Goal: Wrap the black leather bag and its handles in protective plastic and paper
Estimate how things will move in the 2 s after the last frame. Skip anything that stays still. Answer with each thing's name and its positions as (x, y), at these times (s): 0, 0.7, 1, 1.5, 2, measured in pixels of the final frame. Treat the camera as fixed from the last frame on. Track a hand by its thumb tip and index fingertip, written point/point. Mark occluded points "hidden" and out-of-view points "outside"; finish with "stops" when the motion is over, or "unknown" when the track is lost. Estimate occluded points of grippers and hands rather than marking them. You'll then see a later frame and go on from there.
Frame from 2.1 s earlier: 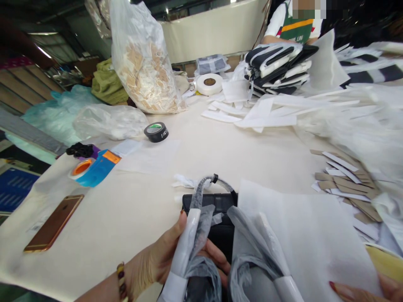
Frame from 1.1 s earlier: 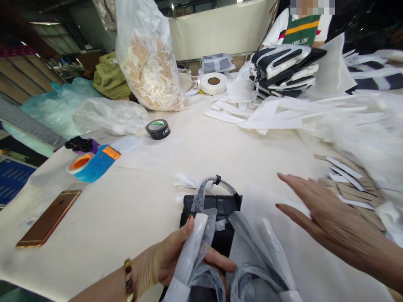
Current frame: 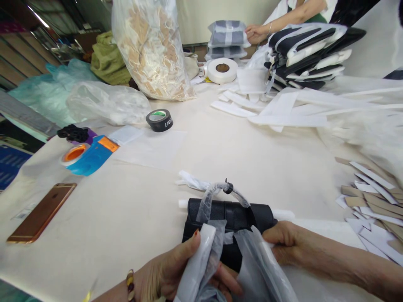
black leather bag with wrapped straps: (229, 258) (226, 270) (228, 285) (223, 284) (218, 282)
translucent white protective sheet: (264, 270) (257, 277) (258, 285) outside outside
left hand: (198, 229)/(240, 295) (192, 233)/(241, 288) (195, 233)/(240, 280) unknown

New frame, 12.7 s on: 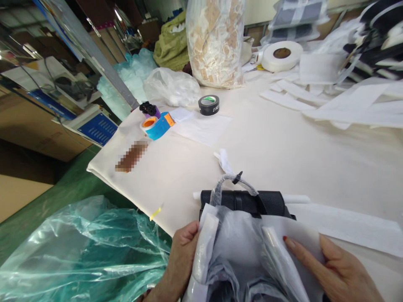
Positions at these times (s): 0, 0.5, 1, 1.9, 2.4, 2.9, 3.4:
black leather bag with wrapped straps: (242, 264) (237, 267) (245, 266) (283, 256) (285, 254) (275, 249) (269, 240)
translucent white protective sheet: (249, 250) (236, 254) (242, 252) (273, 228) stops
left hand: (212, 233)/(208, 240) (202, 246)/(195, 262) (200, 234)/(202, 244) (217, 228)/(216, 211) outside/(239, 233) (202, 282)/(231, 231) (214, 215)/(226, 216)

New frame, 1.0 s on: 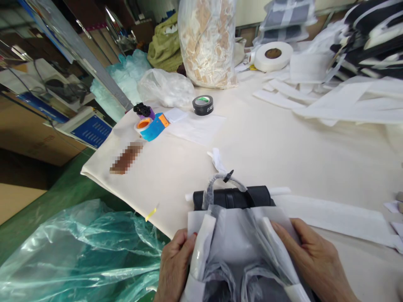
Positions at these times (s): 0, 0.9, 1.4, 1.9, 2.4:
black leather bag with wrapped straps: (238, 260) (273, 248) (274, 246) (266, 242) (261, 234)
translucent white protective sheet: (236, 247) (265, 223) stops
left hand: (195, 232)/(198, 242) (210, 225)/(210, 209) outside/(232, 228) (197, 278)/(225, 228) (208, 213)/(220, 213)

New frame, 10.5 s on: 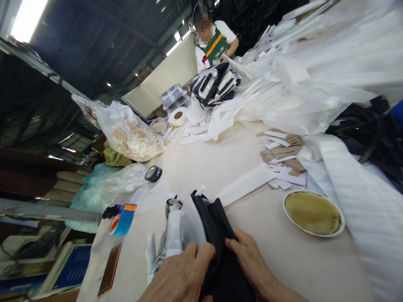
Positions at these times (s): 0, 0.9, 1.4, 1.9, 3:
black leather bag with wrapped straps: (208, 247) (206, 256) (203, 258) (203, 262) (202, 267)
translucent white protective sheet: (191, 235) (192, 236) (192, 242) (193, 245) (192, 241)
left hand: (193, 294)/(210, 264) (200, 266)/(201, 251) (194, 295)/(197, 299) (199, 291)/outside (189, 289)/(185, 300)
right hand: (225, 240)/(226, 244) (215, 266)/(211, 249) (215, 268)/(213, 251) (216, 266)/(215, 249) (213, 268)/(211, 251)

